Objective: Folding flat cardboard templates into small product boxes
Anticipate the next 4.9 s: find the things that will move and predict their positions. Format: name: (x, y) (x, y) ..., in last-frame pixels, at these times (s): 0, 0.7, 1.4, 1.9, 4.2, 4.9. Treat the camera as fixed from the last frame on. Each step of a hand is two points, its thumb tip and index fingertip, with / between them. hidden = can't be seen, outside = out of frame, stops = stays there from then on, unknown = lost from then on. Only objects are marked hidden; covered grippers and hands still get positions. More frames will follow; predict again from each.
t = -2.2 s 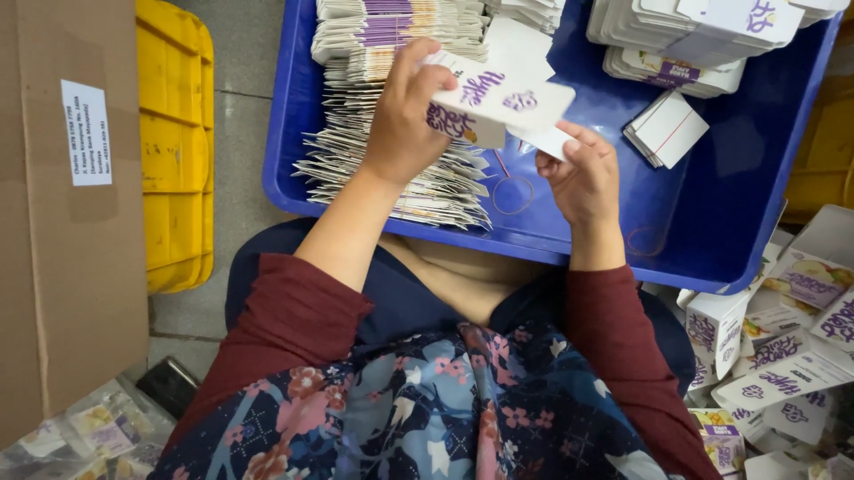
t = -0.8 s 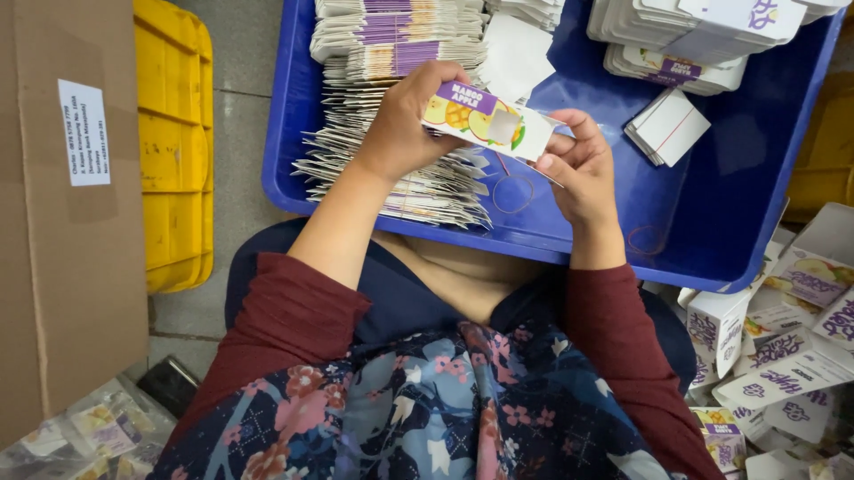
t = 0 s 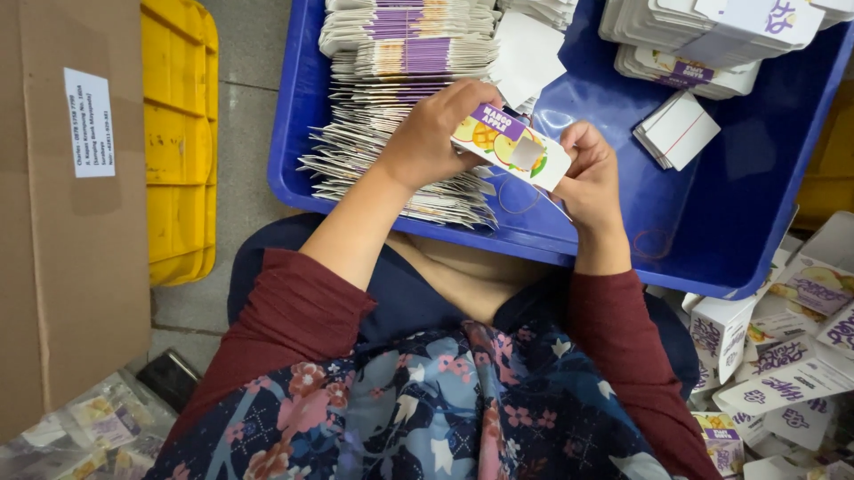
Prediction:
left hand: (491, 160)/(495, 107) (479, 147)/(487, 106) (489, 140)/(493, 122) (488, 144)/(495, 118) (407, 72)/(418, 63) (415, 84)/(414, 84)
right hand: (540, 173)/(567, 151) (536, 173)/(556, 156) (516, 177)/(533, 163) (539, 178)/(568, 165) unknown

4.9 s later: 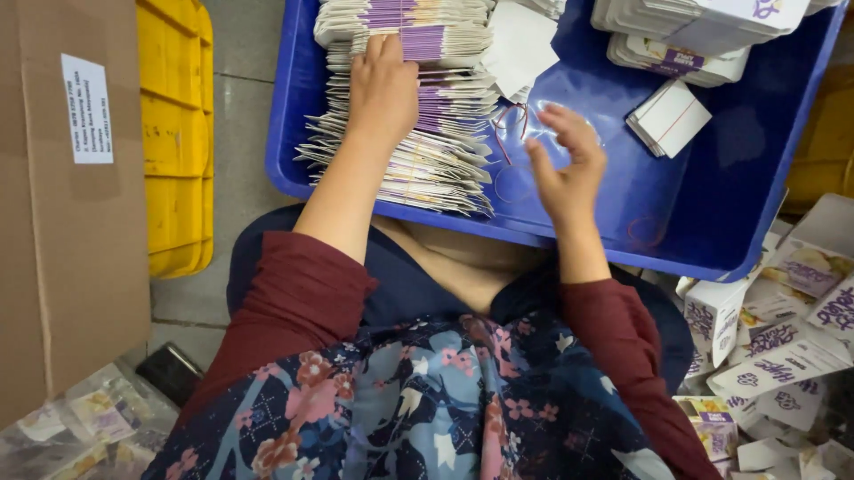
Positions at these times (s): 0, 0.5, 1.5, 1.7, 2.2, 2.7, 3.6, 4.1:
white and purple mango apple carton: hidden (428, 55) (530, 89) (528, 99) (510, 124) (538, 120) (533, 144) (523, 160)
left hand: (410, 77)/(409, 78) (413, 61)/(410, 67) (496, 115)/(483, 70) (511, 135)/(477, 68) (523, 197)/(529, 107) (513, 161)/(535, 127) (511, 167)/(524, 87) (518, 168)/(514, 124)
right hand: (535, 146)/(544, 118) (527, 154)/(529, 135) (555, 153)/(550, 122) (556, 156)/(554, 119) (514, 193)/(521, 123) (533, 167)/(586, 96) (541, 168)/(581, 106) (530, 172)/(562, 145)

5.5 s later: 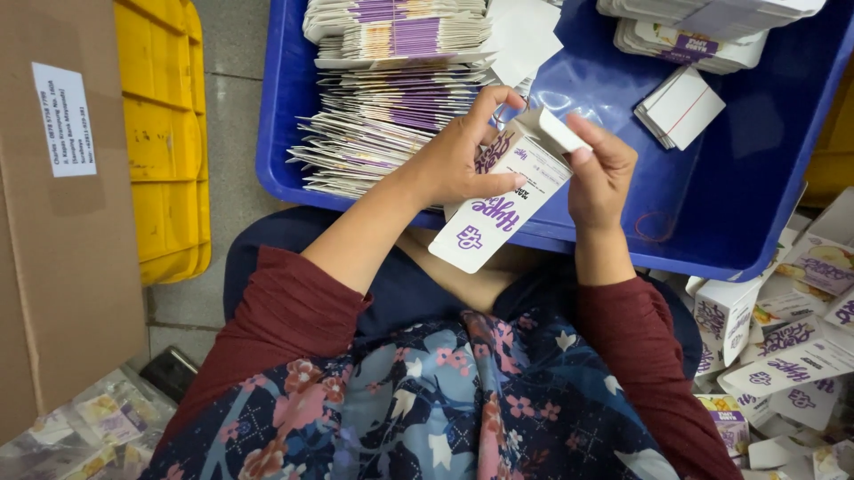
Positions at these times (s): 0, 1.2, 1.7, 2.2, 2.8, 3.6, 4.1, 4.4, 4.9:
white and purple mango apple carton: (510, 180) (500, 184) (488, 125) (541, 144) (441, 73) (469, 98) (479, 134) (484, 136) (484, 120)
white insert card: (523, 39) (523, 39) (523, 39) (523, 39) (523, 39) (580, 117) (569, 105) (551, 130) (543, 130)
left hand: (512, 186)/(519, 105) (519, 174)/(530, 112) (475, 91)/(476, 71) (519, 212)/(523, 103) (429, 48)/(423, 24) (457, 73)/(472, 67) (450, 93)/(494, 90) (458, 97)/(500, 102) (453, 89)/(493, 93)
right hand: (578, 153)/(576, 122) (541, 158)/(538, 135) (518, 177)/(588, 87) (527, 188)/(548, 129) (531, 125)/(548, 59) (594, 136)/(597, 122) (556, 126)/(570, 93) (547, 140)/(543, 101) (508, 153)/(508, 119)

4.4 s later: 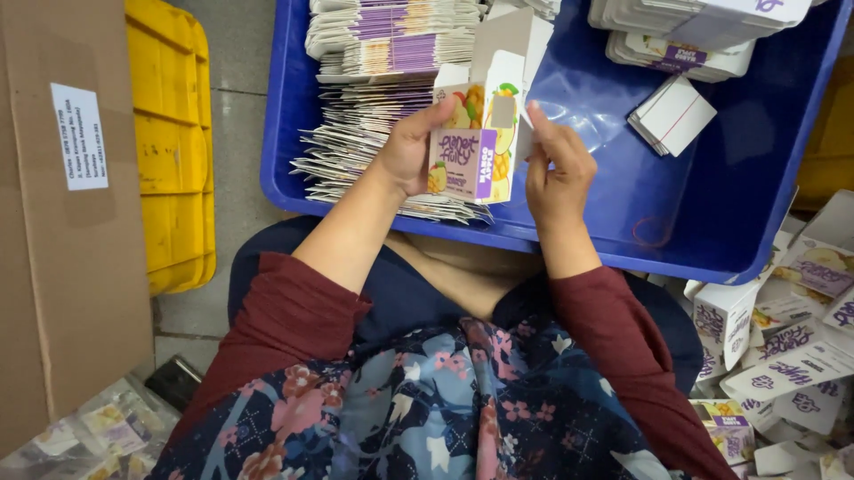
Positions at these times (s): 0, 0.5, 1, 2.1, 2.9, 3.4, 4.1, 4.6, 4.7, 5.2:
white and purple mango apple carton: (475, 140) (474, 125) (483, 138) (477, 104) (505, 125) (495, 122) (515, 135) stops
white insert card: (526, 131) (523, 131) hidden (554, 128) hidden hidden hidden hidden hidden hidden
left hand: (448, 102)/(490, 106) (443, 95)/(483, 99) (460, 112)/(482, 105) (440, 91)/(452, 51) (486, 172)/(491, 63) (465, 157)/(465, 66) (480, 169)/(485, 65) (481, 169)/(489, 71) (487, 168)/(491, 74) (488, 170)/(494, 74)
right hand: (538, 143)/(532, 105) (500, 156)/(499, 123) (514, 140)/(519, 116) (558, 142)/(557, 103) (544, 150)/(561, 116) (541, 168)/(554, 117) (547, 152)/(566, 141) (531, 160)/(564, 151) stops

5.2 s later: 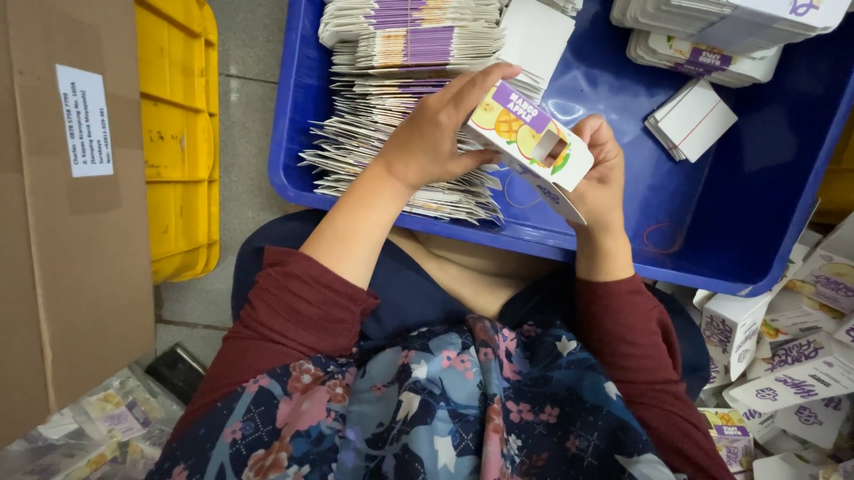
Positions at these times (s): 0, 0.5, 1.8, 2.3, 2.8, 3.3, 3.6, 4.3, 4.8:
white and purple mango apple carton: hidden hidden hidden (453, 37) (432, 6) (539, 89) (564, 89) (524, 129) (533, 147)
left hand: (501, 169)/(513, 70) (508, 168)/(522, 78) (418, 59)/(425, 57) (413, 36)/(420, 27) (381, 12)/outside (482, 91)/(479, 69) (514, 143)/(505, 54) (522, 156)/(499, 63) (541, 161)/(514, 75)

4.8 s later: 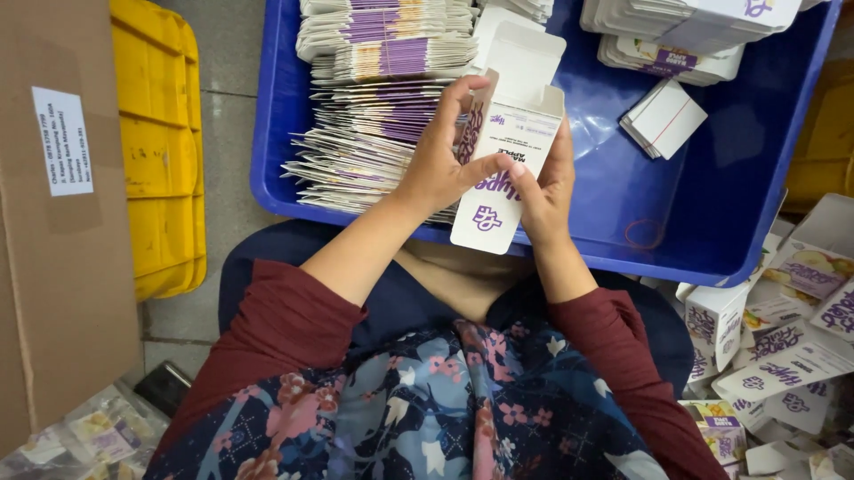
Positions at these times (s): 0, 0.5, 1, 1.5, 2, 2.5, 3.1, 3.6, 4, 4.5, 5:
white and purple mango apple carton: (507, 149) (505, 166) (504, 167) (478, 187) (470, 185) (470, 185) (474, 183) (475, 179) (477, 184) (481, 186) (534, 130)
left hand: (514, 163)/(484, 81) (516, 175)/(506, 117) (512, 169)/(510, 113) (497, 185)/(515, 131) (482, 190)/(497, 97) (500, 186)/(517, 114) (498, 176)/(513, 111) (494, 162)/(504, 103) (498, 165)/(513, 113) (505, 167)/(506, 130) (474, 140)/(459, 81)
right hand: (514, 169)/(552, 107) (500, 174)/(542, 140) (512, 189)/(552, 141) (538, 164)/(573, 113) (532, 171)/(535, 138) (527, 163)/(527, 134) (511, 180)/(519, 132) (507, 176)/(526, 140) (512, 169)/(526, 139) (520, 164)/(529, 144) (508, 175)/(533, 137)

